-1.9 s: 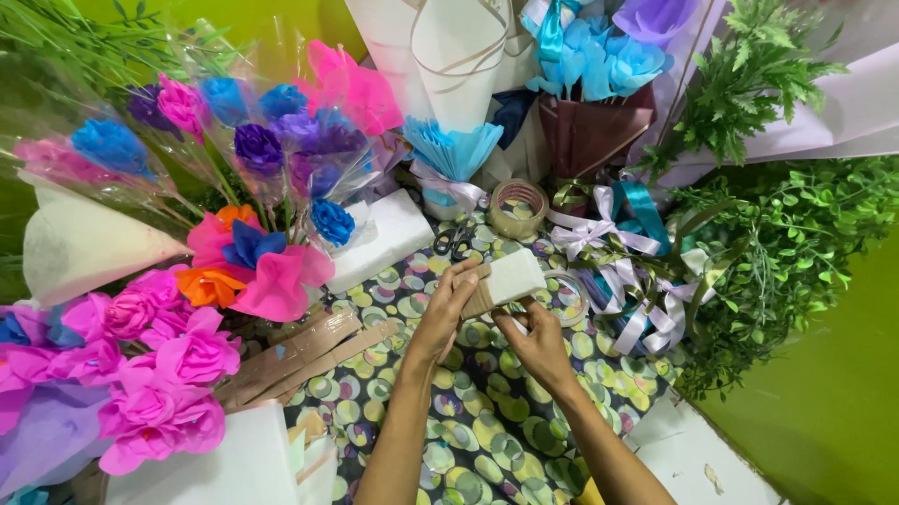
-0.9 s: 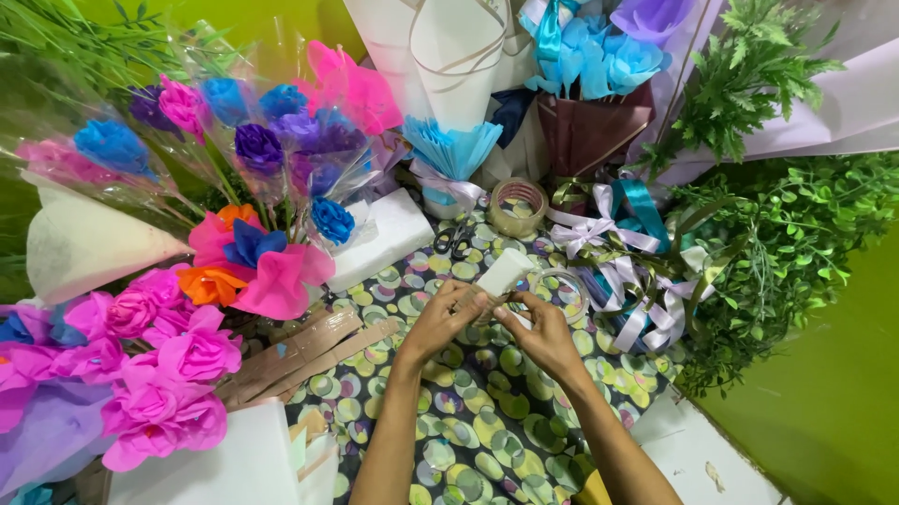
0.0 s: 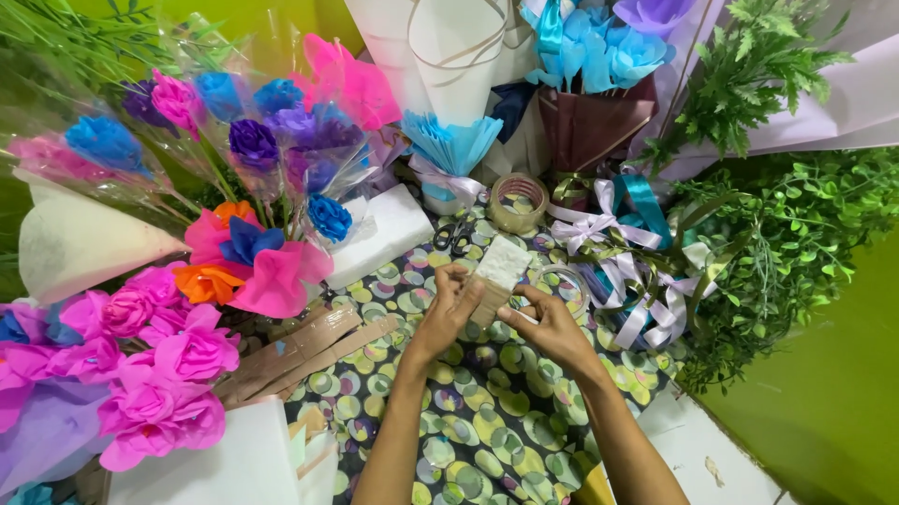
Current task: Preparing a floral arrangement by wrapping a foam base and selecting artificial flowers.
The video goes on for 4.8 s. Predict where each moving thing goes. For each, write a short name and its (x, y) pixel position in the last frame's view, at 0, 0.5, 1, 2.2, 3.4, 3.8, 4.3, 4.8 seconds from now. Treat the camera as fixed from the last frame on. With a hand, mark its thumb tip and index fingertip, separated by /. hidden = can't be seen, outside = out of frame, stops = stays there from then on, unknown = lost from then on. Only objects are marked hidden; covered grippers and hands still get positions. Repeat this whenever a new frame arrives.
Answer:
white foam block wrapped in brown tape: (494, 278) (491, 270) (475, 264) (481, 271) stops
thin roll of clear tape: hidden hidden (472, 327) (475, 337) (481, 339) stops
left hand: (481, 281)/(469, 271) (496, 300)/(470, 263) (473, 277)/(468, 271) (470, 278)/(471, 274) (481, 278)/(485, 278) (475, 276)/(483, 277) stops
right hand: (498, 309)/(497, 299) (503, 303)/(496, 292) (494, 305)/(484, 287) (506, 324)/(505, 324) (489, 325)/(490, 306) (496, 334)/(496, 318) (501, 334)/(497, 320) (501, 327)/(498, 319)

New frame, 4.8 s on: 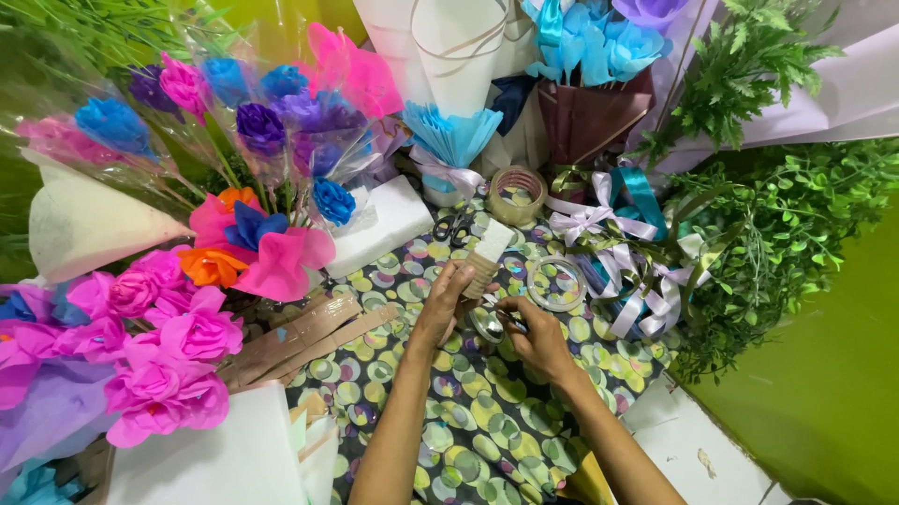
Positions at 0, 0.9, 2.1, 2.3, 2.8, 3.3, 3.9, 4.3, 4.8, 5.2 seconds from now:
white foam block wrapped in brown tape: (486, 258) (511, 273) (488, 263) (484, 266) (474, 285) (463, 280) (454, 293) (449, 300) (438, 292) (467, 280)
thin roll of clear tape: (486, 324) (513, 312) (566, 323) stops
small blue-handled scissors: (508, 318) (551, 292) (577, 337) stops
left hand: (472, 266)/(481, 268) (510, 291)/(506, 275) (473, 275)/(490, 269) (473, 286)/(486, 270) (456, 302)/(457, 267) (452, 296)/(448, 267) (449, 301)/(454, 266) (448, 314)/(448, 274) (435, 314)/(429, 274) (458, 319)/(432, 284)
right hand: (499, 315)/(496, 307) (532, 302)/(526, 297) (492, 283)/(502, 271) (498, 281)/(503, 264) (472, 305)/(476, 275) (465, 282)/(460, 261) (453, 283)/(443, 254) (443, 295)/(434, 264) (428, 272)/(421, 244) (290, 235)/(306, 216)

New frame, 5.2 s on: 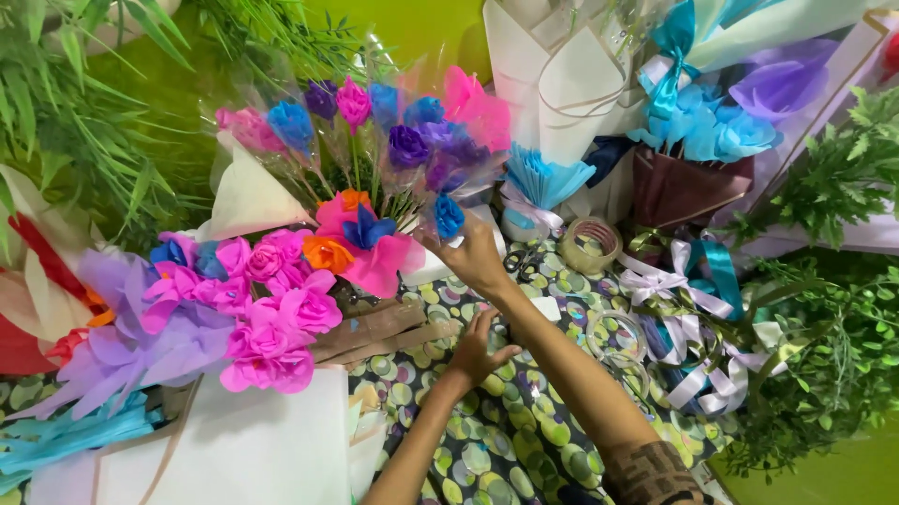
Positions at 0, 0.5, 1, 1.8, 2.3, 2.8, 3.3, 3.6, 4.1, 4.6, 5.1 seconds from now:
blue paper rose in clear sleeve: (448, 216) (610, 160) (869, 202) (779, 178) (737, 169) (767, 138) (749, 127) (726, 125) (715, 142) (742, 174) (709, 180)
left hand: (520, 351)/(503, 311) (490, 333)/(486, 310) (549, 335)/(536, 301) (534, 330)/(530, 303) (535, 330)/(532, 305) (535, 329)/(534, 302) (541, 324)/(541, 296) stops
right hand: (413, 239)/(429, 226) (538, 175)/(522, 178) (766, 229)/(765, 225) (624, 259)/(616, 256) (607, 260)/(600, 259) (566, 289)/(562, 288) (572, 285)/(568, 285) (567, 285)/(565, 286) (560, 290)/(559, 293) (592, 273)/(583, 280) (581, 275)/(573, 284)

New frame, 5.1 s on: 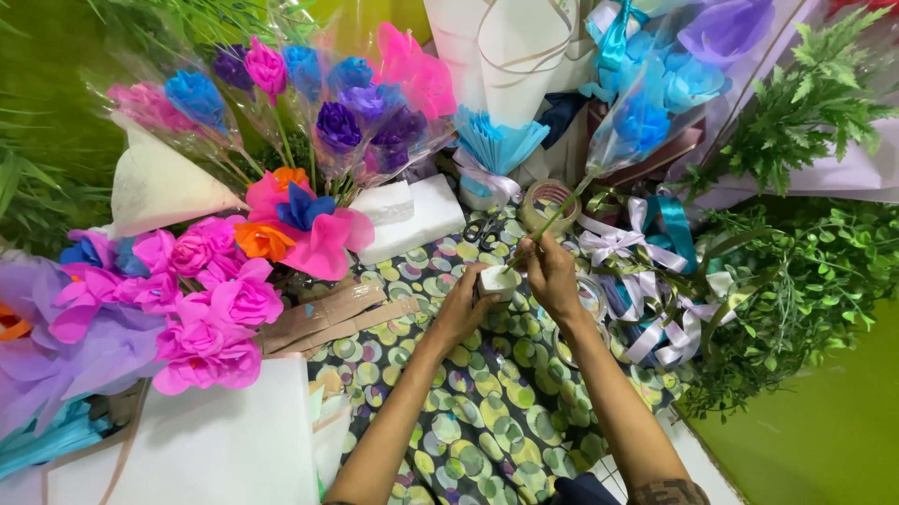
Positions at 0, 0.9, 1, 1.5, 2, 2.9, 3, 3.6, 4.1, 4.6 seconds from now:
blue paper rose in clear sleeve: (641, 126) (620, 149) (611, 149) (635, 142) (634, 146) (628, 139) (630, 139) (647, 146) (645, 154) (647, 155)
blue paper rose in clear sleeve: hidden hidden hidden hidden hidden (506, 48) (497, 3) (490, 89) (551, 93) (549, 78)
left hand: (499, 293)/(492, 266) (501, 297)/(498, 269) (500, 296)/(497, 268) (495, 303)/(495, 256) (416, 220)/(394, 187) (447, 154)/(464, 121) (467, 158)/(485, 122) (502, 204)/(479, 161) (526, 231)/(522, 189) (515, 255)/(522, 248)
right hand: (525, 240)/(520, 249) (518, 248)/(514, 261) (517, 249)/(512, 262) (517, 258)/(512, 251) (512, 264)/(509, 262) (511, 265)/(508, 262) (510, 265)/(508, 262) (518, 266)/(512, 259) (524, 270)/(519, 264) (524, 271)/(520, 268)

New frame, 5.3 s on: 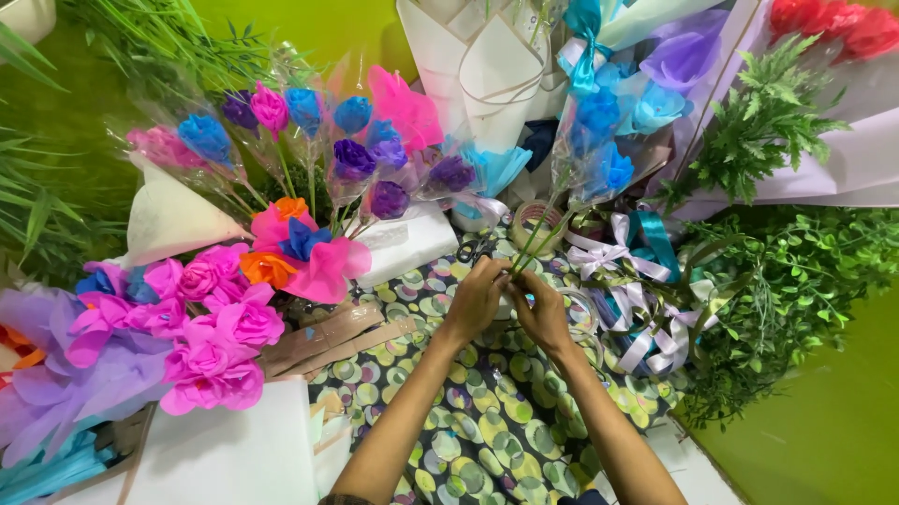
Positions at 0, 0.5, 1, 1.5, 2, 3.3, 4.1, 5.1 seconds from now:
blue paper rose in clear sleeve: (594, 119) (585, 123) (568, 129) (565, 136) (568, 129) (579, 156) (574, 142) (578, 139)
left hand: (511, 276)/(514, 271) (509, 277)/(514, 274) (506, 281)/(511, 279) (503, 282)/(509, 283) (506, 284)/(509, 282) (506, 284)/(512, 283) (502, 284)/(505, 280) (346, 191)/(324, 176)

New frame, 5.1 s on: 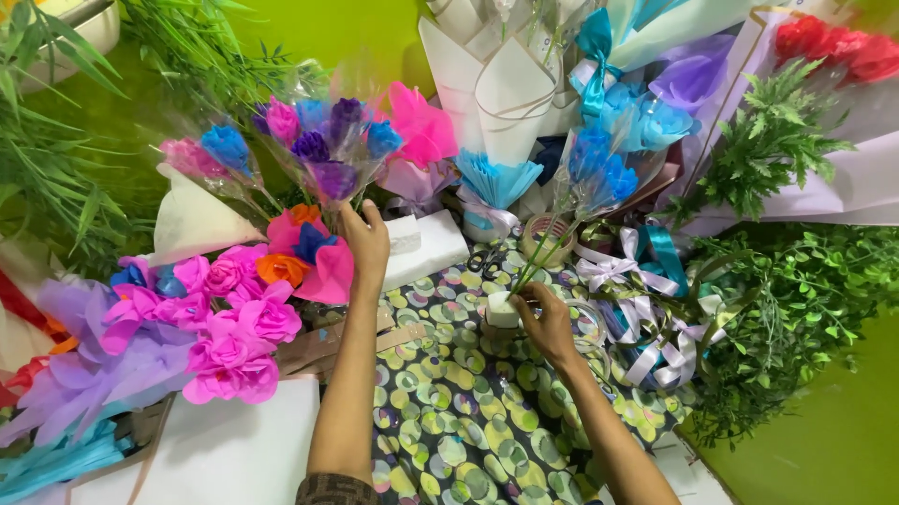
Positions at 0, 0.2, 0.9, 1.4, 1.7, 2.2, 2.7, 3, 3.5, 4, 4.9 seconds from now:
blue paper rose in clear sleeve: (357, 123) (357, 116) (457, 122) (499, 161) (482, 158) (475, 148) (519, 145) (493, 134) (491, 135) (502, 128) (536, 124)
left hand: (365, 197)/(344, 182) (349, 197)/(337, 184) (420, 187)/(418, 171) (512, 237)/(524, 229) (504, 232)/(518, 226) (502, 227)/(518, 218) (511, 290)/(516, 286) (506, 285)/(511, 285) stops

